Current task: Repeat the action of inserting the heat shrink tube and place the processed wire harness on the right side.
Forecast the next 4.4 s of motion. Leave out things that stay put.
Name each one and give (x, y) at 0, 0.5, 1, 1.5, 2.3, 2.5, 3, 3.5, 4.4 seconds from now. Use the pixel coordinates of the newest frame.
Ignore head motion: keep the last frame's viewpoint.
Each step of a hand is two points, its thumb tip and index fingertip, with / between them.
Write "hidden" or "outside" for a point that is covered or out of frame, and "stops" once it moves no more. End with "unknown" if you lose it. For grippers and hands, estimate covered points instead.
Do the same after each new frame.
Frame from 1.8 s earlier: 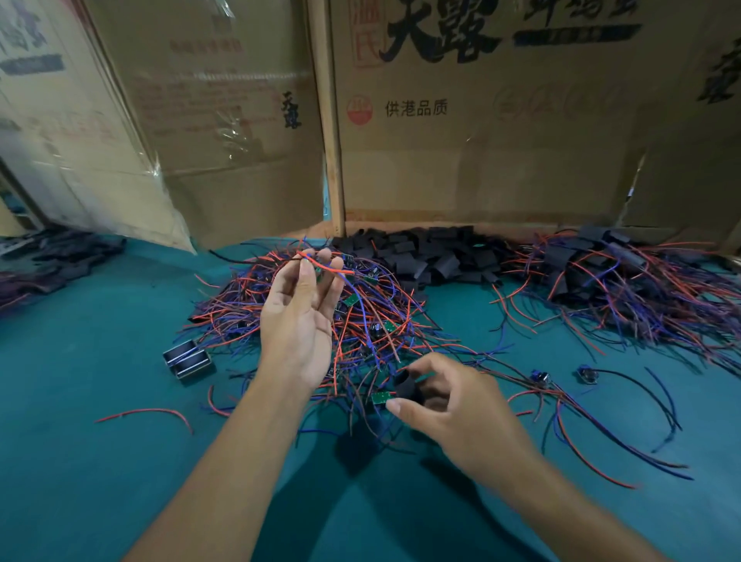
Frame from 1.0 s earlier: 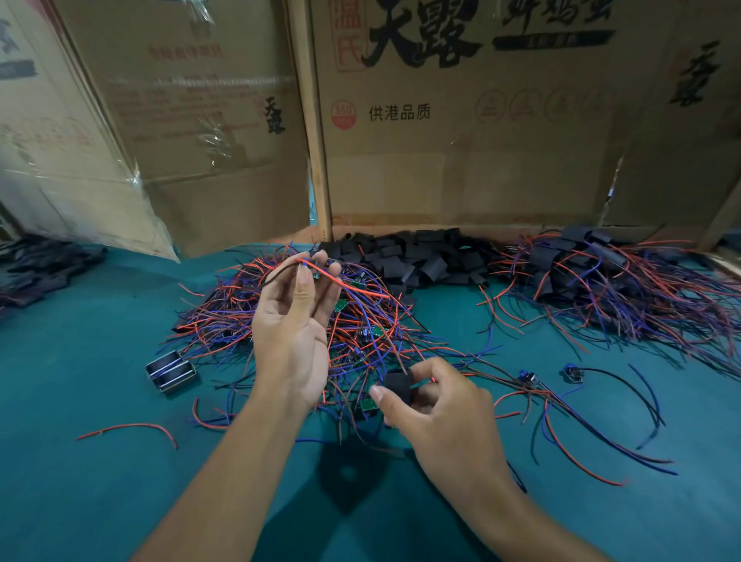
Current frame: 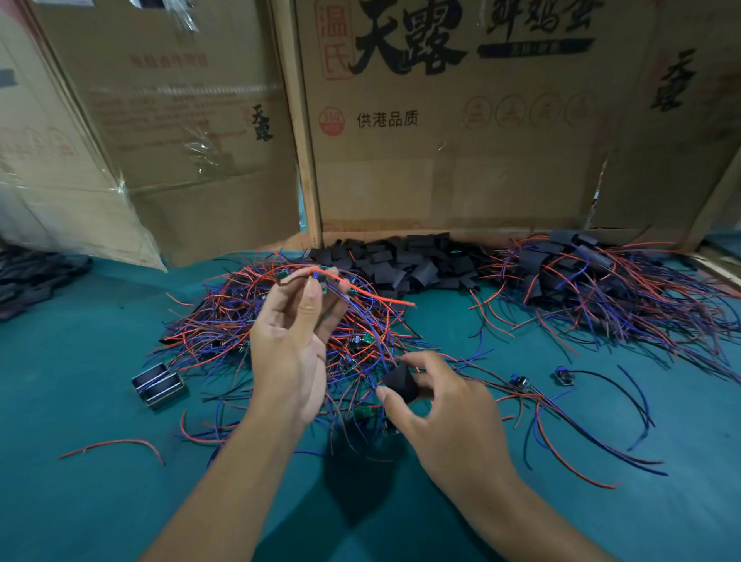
wire harness with small circuit board: (316, 279) (412, 331) (417, 334) (423, 340) (448, 322) (511, 244) hidden hidden hidden
black heat shrink tube: (401, 381) (437, 346) (434, 348) (436, 346) (456, 328) (521, 238) hidden hidden hidden
black heat shrink tube: hidden hidden hidden hidden hidden hidden hidden (402, 291) (419, 362)
left hand: (315, 286)/(316, 277) (408, 335)/(419, 326) (411, 342)/(419, 326) (413, 341)/(421, 334) (406, 349)/(410, 355) (417, 371)/(412, 377) (398, 361)/(380, 370) (393, 357)/(373, 372) (441, 387)/(416, 336)
right hand: (375, 388)/(396, 363) (414, 353)/(424, 330) (417, 356)/(420, 322) (423, 354)/(427, 317) (448, 330)/(449, 321) (516, 238)/(532, 242) (467, 267)/(476, 263) (384, 303)/(408, 309) (407, 354)/(417, 363)

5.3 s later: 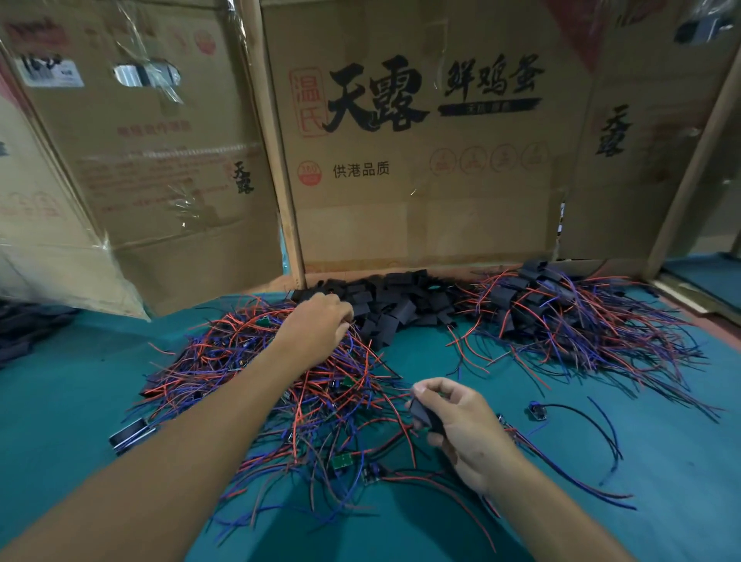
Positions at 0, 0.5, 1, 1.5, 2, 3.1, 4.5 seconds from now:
black heat shrink tube: (426, 414) (439, 395) (442, 392) (404, 408) (387, 414) (421, 383) (418, 387)
wire harness with small circuit board: hidden (327, 308) (330, 343) (291, 332) (259, 326) (391, 365) (391, 376)
left hand: (350, 323)/(351, 317) (329, 308)/(324, 302) (327, 343)/(338, 324) (304, 344)/(290, 323) (276, 335)/(258, 317) (378, 382)/(396, 346) (410, 414)/(402, 350)
right hand: (412, 388)/(414, 400) (427, 372)/(416, 382) (433, 370)/(423, 381) (400, 401)/(385, 390) (363, 431)/(370, 395) (393, 388)/(405, 361) (392, 398)/(406, 366)

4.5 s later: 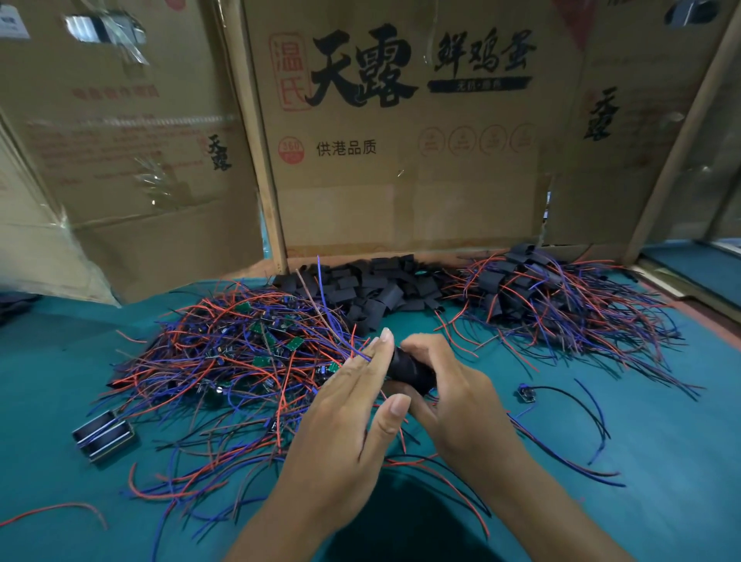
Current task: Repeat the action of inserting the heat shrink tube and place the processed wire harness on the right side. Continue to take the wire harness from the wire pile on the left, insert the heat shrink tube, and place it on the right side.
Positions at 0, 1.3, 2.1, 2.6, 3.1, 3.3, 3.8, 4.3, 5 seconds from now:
black heat shrink tube: hidden hidden hidden (354, 311) (370, 387) (374, 387) (366, 380) (395, 376) (405, 376)
left hand: (403, 396)/(393, 331) (398, 394)/(395, 346) (310, 348)/(305, 368) (316, 352)/(310, 379) (380, 401)/(366, 366) (389, 399)/(367, 402) (386, 398)/(348, 329) (348, 373)/(349, 331) (282, 333)/(281, 308)
right hand: (383, 382)/(396, 348) (399, 383)/(401, 363) (494, 199)/(512, 190) (349, 316)/(362, 324) (375, 373)/(371, 363) (379, 367)/(381, 372) (365, 387)/(358, 373) (401, 362)/(384, 384) (410, 362)/(387, 380)

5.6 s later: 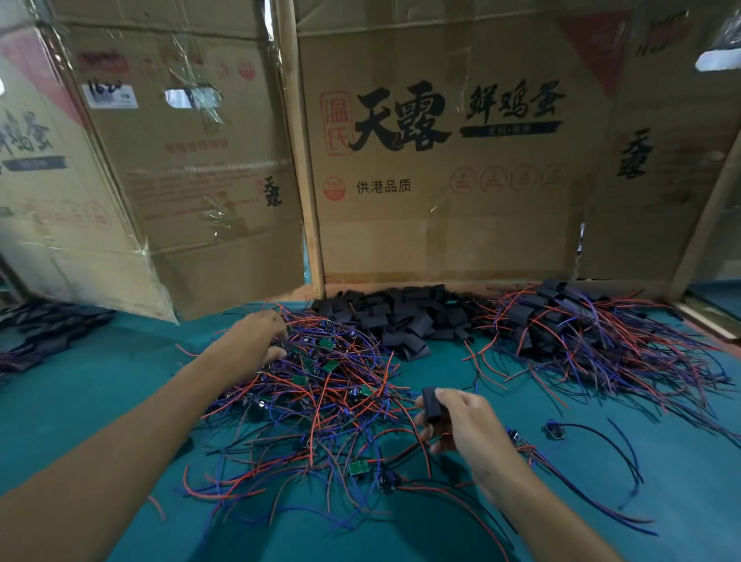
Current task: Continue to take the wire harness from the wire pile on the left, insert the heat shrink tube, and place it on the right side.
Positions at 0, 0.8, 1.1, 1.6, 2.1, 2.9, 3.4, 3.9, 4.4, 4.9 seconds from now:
black heat shrink tube: (434, 404) (436, 398) (421, 405) (426, 397) (507, 344) (436, 429) (431, 430) (438, 406) (434, 407) (411, 427)
wire harness with small circuit board: (284, 337) (329, 355) (324, 365) (344, 370) (364, 403) (357, 465) (374, 458) (346, 434) (345, 430) (360, 443)
left hand: (287, 351)/(282, 338) (328, 347)/(346, 357) (319, 351)/(335, 361) (346, 360)/(352, 379) (369, 385)/(372, 411) (381, 451)/(360, 468) (402, 441)/(394, 457) (375, 401)/(366, 422) (374, 403)/(364, 423) (389, 425)/(385, 426)
right hand: (437, 389)/(416, 407) (437, 392)/(425, 398) (417, 411)/(413, 409) (428, 392)/(419, 398) (511, 340)/(497, 336) (430, 421)/(414, 426) (427, 424)/(410, 428) (433, 419)/(424, 397) (427, 421)/(420, 395) (404, 436)/(394, 418)

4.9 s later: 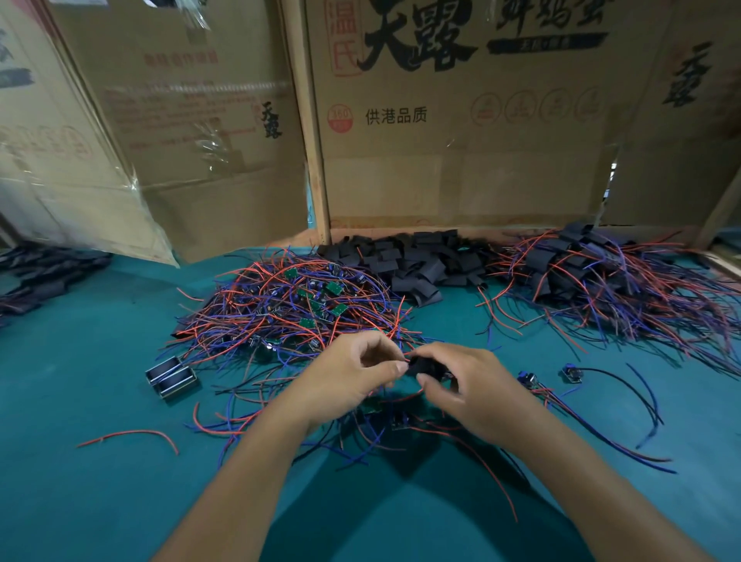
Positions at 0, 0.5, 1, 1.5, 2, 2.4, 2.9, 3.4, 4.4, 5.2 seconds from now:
black heat shrink tube: (426, 369) (421, 383) (418, 379) (419, 365) (421, 361) (420, 364) (418, 362) (420, 365) hidden hidden
wire harness with small circuit board: (373, 384) (353, 413) (375, 379) (399, 361) (400, 358) (404, 363) (404, 358) (404, 361) hidden hidden
black heat shrink tube: hidden hidden hidden hidden hidden hidden hidden hidden (419, 284) (439, 348)
left hand: (403, 366)/(399, 368) (353, 422)/(341, 407) (382, 387)/(374, 374) (397, 371)/(394, 362) (402, 366)/(391, 355) (400, 364)/(404, 363) (396, 355)/(396, 355) (396, 352)/(395, 354) (365, 332)/(351, 349) (329, 314)/(329, 305)
right hand: (419, 377)/(408, 360) (414, 390)/(402, 372) (412, 388)/(404, 367) (411, 379)/(405, 352) (415, 373)/(408, 348) (416, 374)/(410, 352) (416, 368)/(407, 354) (405, 372)/(409, 359) (409, 292)/(432, 289) (422, 356)/(429, 351)

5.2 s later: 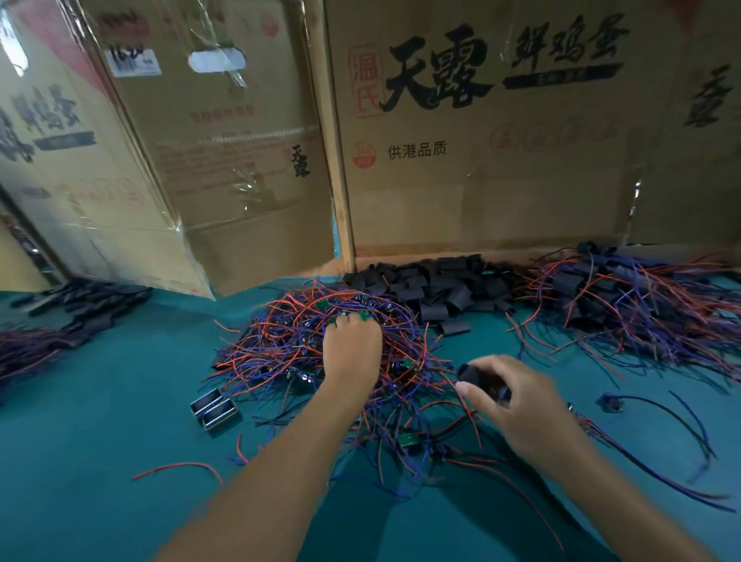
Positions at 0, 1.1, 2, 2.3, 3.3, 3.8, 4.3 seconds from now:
black heat shrink tube: (475, 379) (457, 395) (455, 401) (467, 398) (474, 390) (484, 386) (477, 398)
wire harness with small circuit board: hidden (313, 320) (366, 360) (378, 361) (343, 344) stops
left hand: (361, 344)/(360, 334) (309, 308)/(312, 313) (374, 347)/(369, 351) (383, 343)/(384, 347) (343, 317)/(354, 337) stops
right hand: (458, 386)/(464, 382) (444, 412)/(451, 404) (439, 407)/(444, 402) (447, 406)/(448, 400) (473, 411)/(455, 377) (481, 407)/(465, 373) (477, 419)/(456, 383)

